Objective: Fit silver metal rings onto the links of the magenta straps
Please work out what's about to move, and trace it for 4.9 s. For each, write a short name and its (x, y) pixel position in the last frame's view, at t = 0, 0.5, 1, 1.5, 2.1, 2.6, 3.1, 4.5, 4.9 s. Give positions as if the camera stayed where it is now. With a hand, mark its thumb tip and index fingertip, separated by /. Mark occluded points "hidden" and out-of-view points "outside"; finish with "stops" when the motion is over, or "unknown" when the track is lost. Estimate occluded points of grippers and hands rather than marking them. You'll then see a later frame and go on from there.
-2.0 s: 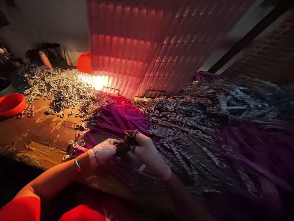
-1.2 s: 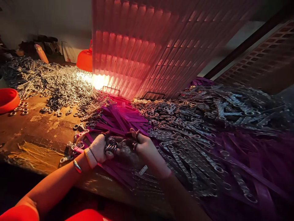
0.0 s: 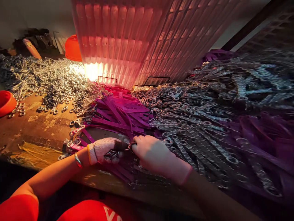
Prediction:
bunch of silver rings: (111, 155) (116, 162) (116, 160) (115, 158) (116, 165) (117, 169) hidden (110, 169) (103, 168)
magenta strap: hidden hidden (124, 116) (111, 123) (105, 129) (105, 129) (112, 148) hidden hidden
textured silver link: (130, 148) (134, 163) (147, 152) (138, 157) (131, 161) (133, 160) (145, 167) hidden hidden
textured silver link: hidden hidden hidden hidden hidden hidden hidden (122, 169) (120, 151)
left hand: (128, 147)/(123, 152) (134, 152)/(130, 157) (132, 130)/(134, 130) (133, 147)/(128, 152) (121, 164)/(127, 164) (128, 160)/(124, 166) (89, 141)/(94, 138) (118, 152)/(123, 155) (113, 154)/(113, 160)
right hand: (140, 152)/(137, 153) (131, 165)/(134, 165) (154, 165)/(145, 163) (142, 162)/(131, 152) (139, 166)/(132, 162) (139, 167)/(134, 164) (149, 173)/(146, 172) (122, 167)/(110, 158) (119, 155)/(114, 148)

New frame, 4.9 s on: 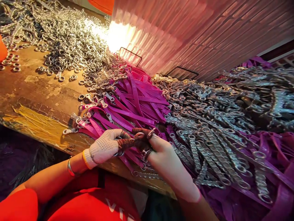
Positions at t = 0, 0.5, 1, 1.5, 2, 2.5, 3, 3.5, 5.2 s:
bunch of silver rings: (119, 152) (116, 157) (120, 160) (126, 164) (128, 165) (130, 165) (128, 166) hidden (133, 164)
magenta strap: hidden hidden (104, 135) (117, 126) (133, 128) (128, 126) (129, 127) (120, 137) hidden
textured silver link: (140, 138) (131, 150) (134, 155) (143, 158) (146, 155) (146, 155) (144, 158) (154, 158) hidden
left hand: (136, 140)/(130, 145) (131, 142)/(127, 146) (100, 146)/(109, 144) (148, 151)/(140, 155) (141, 155)/(137, 160) (148, 155)/(141, 160) (141, 159)/(138, 165) (94, 121)/(98, 116) (149, 152)/(149, 159)
right hand: (138, 142)/(132, 132) (131, 153)/(132, 156) (141, 165)/(132, 156) (153, 169)/(142, 161) (153, 161)/(149, 165) (157, 167)/(148, 162) (149, 165)/(145, 168) (167, 168)/(162, 164) (148, 170)/(138, 157)

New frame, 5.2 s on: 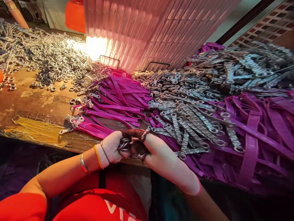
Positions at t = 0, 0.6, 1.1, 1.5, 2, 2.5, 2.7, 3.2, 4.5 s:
bunch of silver rings: (124, 145) (120, 147) (119, 144) (120, 139) (122, 133) (123, 127) (121, 133) hidden (116, 136)
magenta strap: hidden hidden hidden (107, 115) (105, 113) (112, 112) (102, 116) (101, 113) hidden
textured silver link: (136, 141) (141, 128) (135, 139) (148, 125) (139, 132) (146, 126) (140, 129) (135, 132) (147, 132)
left hand: (135, 132)/(136, 137) (134, 133)/(132, 139) (130, 133)/(128, 140) (130, 128)/(132, 129) (129, 118)/(130, 118) (136, 121)/(133, 125) (135, 123)/(129, 129) (127, 132)/(126, 135) (129, 125)/(133, 129)
right hand: (135, 145)/(126, 137) (136, 133)/(132, 125) (135, 144)/(133, 146) (152, 132)/(145, 125) (143, 144)/(135, 141) (147, 140)/(138, 128) (141, 139)/(132, 134) (138, 137)/(133, 138) (163, 134)/(159, 134)

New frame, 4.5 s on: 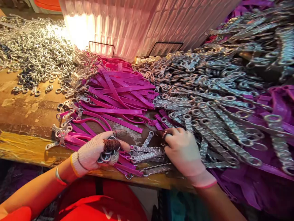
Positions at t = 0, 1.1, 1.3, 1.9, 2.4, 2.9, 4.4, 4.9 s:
bunch of silver rings: (107, 156) (107, 158) (107, 159) (105, 153) (104, 153) (110, 156) (113, 145) (114, 146)
magenta strap: hidden hidden hidden hidden hidden hidden (100, 118) (93, 122)
textured silver link: hidden (131, 138) (134, 139) (128, 139) (130, 139) (133, 144) (138, 138) (132, 141)
left hand: (123, 141)/(128, 143) (118, 137)/(123, 145) (122, 139)/(123, 149) (115, 138)/(126, 136) (119, 137)/(119, 144) (131, 143)/(126, 149) (131, 132)/(126, 137) (127, 140)/(125, 145)
right hand: (169, 140)/(164, 140) (130, 139)/(129, 130) (130, 139)/(130, 131) (134, 140)/(129, 131) (133, 143)/(123, 123) (140, 150)/(140, 154) (141, 148)/(132, 143) (142, 149)/(132, 143)

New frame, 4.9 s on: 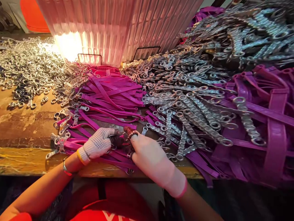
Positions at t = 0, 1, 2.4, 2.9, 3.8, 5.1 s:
bunch of silver rings: (112, 145) (113, 148) (102, 143) (118, 155) (106, 146) (102, 142)
magenta strap: (90, 126) (90, 143) hidden hidden hidden hidden
textured silver link: (127, 138) (145, 146) hidden hidden hidden hidden
textured silver link: hidden hidden (119, 161) (134, 143) (134, 136) (117, 141)
left hand: (123, 138)/(123, 144) (122, 130)/(120, 140) (111, 125)/(111, 132) (126, 139)/(127, 144) (121, 130)/(118, 136) (98, 142)/(105, 146)
right hand: (138, 146)/(129, 142) (171, 121)/(169, 118) (127, 161)/(126, 161) (138, 152)/(135, 151) (136, 146)/(126, 141) (124, 145)/(123, 148)

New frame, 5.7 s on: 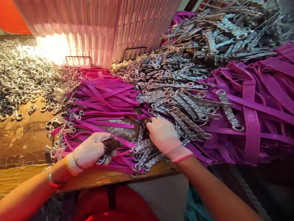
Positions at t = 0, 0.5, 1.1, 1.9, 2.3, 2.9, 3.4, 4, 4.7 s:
bunch of silver rings: (102, 160) (109, 162) (108, 160) (103, 172) (106, 144) (112, 137) hidden hidden (102, 145)
magenta strap: hidden hidden hidden hidden hidden (105, 113) (94, 123) (95, 125) (112, 128)
textured silver link: hidden (128, 144) (135, 137) (131, 145) (128, 126) (131, 128) (124, 130) (124, 137) (147, 131)
left hand: (119, 143)/(115, 154) (125, 150)/(122, 159) (123, 148)/(127, 141) (129, 156)/(126, 158) (122, 128)/(119, 132) (122, 125)/(122, 128) (122, 135)/(119, 140) (122, 140)/(120, 146) (114, 126)/(112, 124)
right hand: (153, 126)/(149, 127) (132, 142)/(121, 134) (126, 146)/(125, 137) (133, 155)/(136, 153) (134, 134)/(132, 130) (140, 132)/(133, 133) (136, 140)/(129, 139) (132, 143)/(129, 143) (158, 111)/(154, 112)

